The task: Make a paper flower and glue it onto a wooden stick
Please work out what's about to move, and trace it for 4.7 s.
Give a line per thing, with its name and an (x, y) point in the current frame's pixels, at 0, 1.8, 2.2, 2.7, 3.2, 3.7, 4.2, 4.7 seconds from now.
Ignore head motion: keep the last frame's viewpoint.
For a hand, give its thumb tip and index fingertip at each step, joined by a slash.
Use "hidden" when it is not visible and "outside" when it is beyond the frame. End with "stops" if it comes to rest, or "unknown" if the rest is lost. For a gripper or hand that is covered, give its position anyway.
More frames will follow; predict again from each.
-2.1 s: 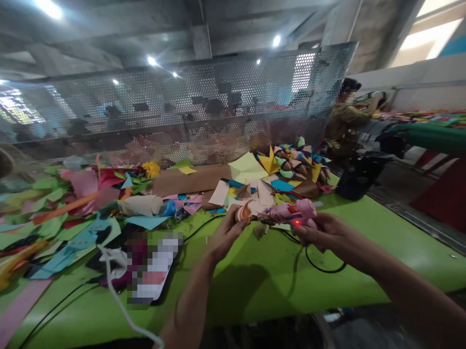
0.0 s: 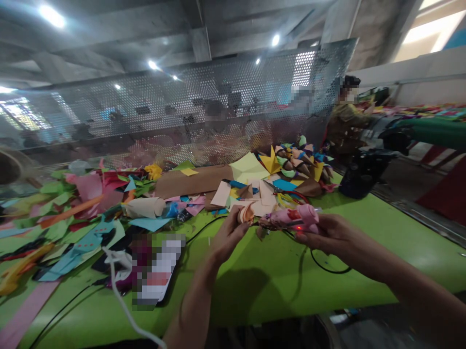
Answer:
pink hot glue gun: (296, 217) (379, 226) stops
right hand: (291, 235)/(298, 243) (350, 217)/(344, 214) (258, 222)/(250, 224) (259, 221)/(253, 225) (259, 220)/(254, 227) (259, 219)/(254, 227) (262, 217)/(257, 220) (259, 220)/(256, 224)

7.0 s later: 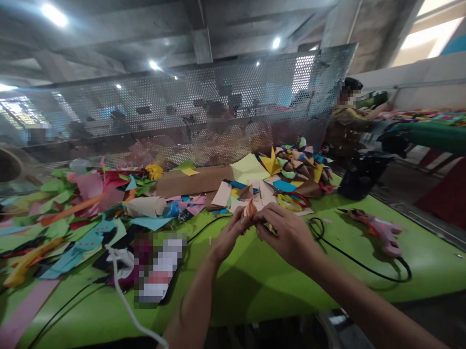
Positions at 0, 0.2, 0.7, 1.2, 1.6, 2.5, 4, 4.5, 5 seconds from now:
orange and peach paper flower: (250, 210) (250, 210) (250, 210) (251, 207) (252, 205) (251, 204) (237, 205) (232, 202) (232, 203)
left hand: (247, 215)/(250, 205) (249, 217)/(251, 207) (247, 214)/(251, 209) (254, 219)/(252, 208) (252, 217)/(250, 207) (253, 217)/(249, 206) (239, 209)/(239, 206) unknown
right hand: (258, 222)/(255, 224) (260, 222)/(255, 224) (260, 222)/(256, 222) (262, 219)/(254, 216) (264, 218)/(258, 214) (264, 219)/(258, 213) (247, 207)/(241, 207) (246, 209)/(239, 210) (248, 213)/(239, 214)

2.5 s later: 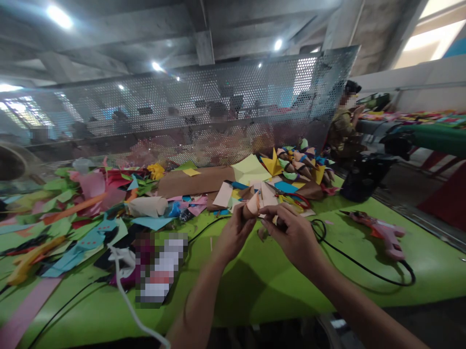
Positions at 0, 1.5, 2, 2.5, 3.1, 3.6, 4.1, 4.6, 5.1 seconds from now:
orange and peach paper flower: (253, 205) (239, 206) (234, 203) (234, 204) (236, 206) (238, 206) stops
left hand: (255, 218)/(251, 207) (241, 210)/(240, 207) unknown
right hand: (266, 220)/(260, 213) (249, 208)/(242, 208) (247, 210)/(241, 211) (249, 214)/(240, 214) (252, 215)/(242, 214) (252, 217)/(243, 215) stops

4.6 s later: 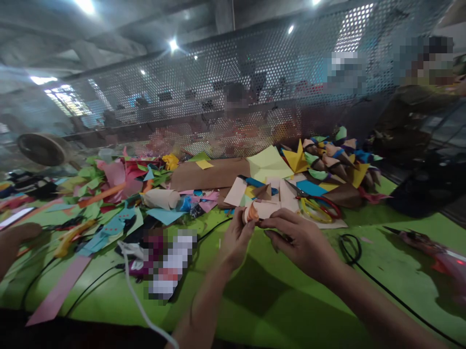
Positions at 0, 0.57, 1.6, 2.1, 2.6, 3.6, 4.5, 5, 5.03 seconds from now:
pink hot glue gun: (439, 253) (439, 253) (439, 253) (448, 263) (403, 250) (312, 223) stops
right hand: (268, 230)/(259, 227) (269, 231)/(258, 225) (446, 263)/(439, 252) (435, 271)/outside unknown

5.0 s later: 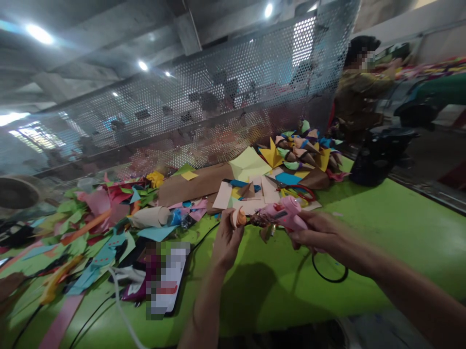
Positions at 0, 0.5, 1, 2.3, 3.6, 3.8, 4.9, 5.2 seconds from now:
pink hot glue gun: (283, 211) (284, 212) (285, 213) (409, 221) (399, 222) stops
wooden stick: (276, 219) (276, 219) (276, 219) (276, 219) (275, 218) (275, 223) (266, 210) (266, 210)
right hand: (291, 235)/(292, 241) (292, 236)/(294, 241) (292, 236)/(294, 241) (379, 217)/(375, 213) (287, 214)/(279, 214) (277, 217)/(276, 219) (266, 212)/(265, 209) (267, 213)/(266, 210)

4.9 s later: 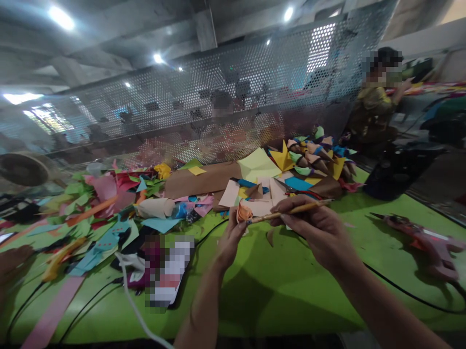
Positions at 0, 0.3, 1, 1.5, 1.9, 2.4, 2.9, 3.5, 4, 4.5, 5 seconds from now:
wooden stick: (290, 211) (289, 212) (288, 213) (289, 214) (292, 211) (290, 212) (295, 224) (295, 220) (295, 221) (302, 216) (296, 218)
right hand: (283, 213)/(282, 211) (284, 215)/(283, 212) (280, 217)/(278, 215) (279, 217)/(276, 216) (287, 214)/(286, 210) (284, 216)/(281, 212) (283, 226)/(279, 227) (286, 223)/(282, 221) (285, 223)/(281, 224) (291, 219)/(288, 216) (288, 221)/(284, 219)

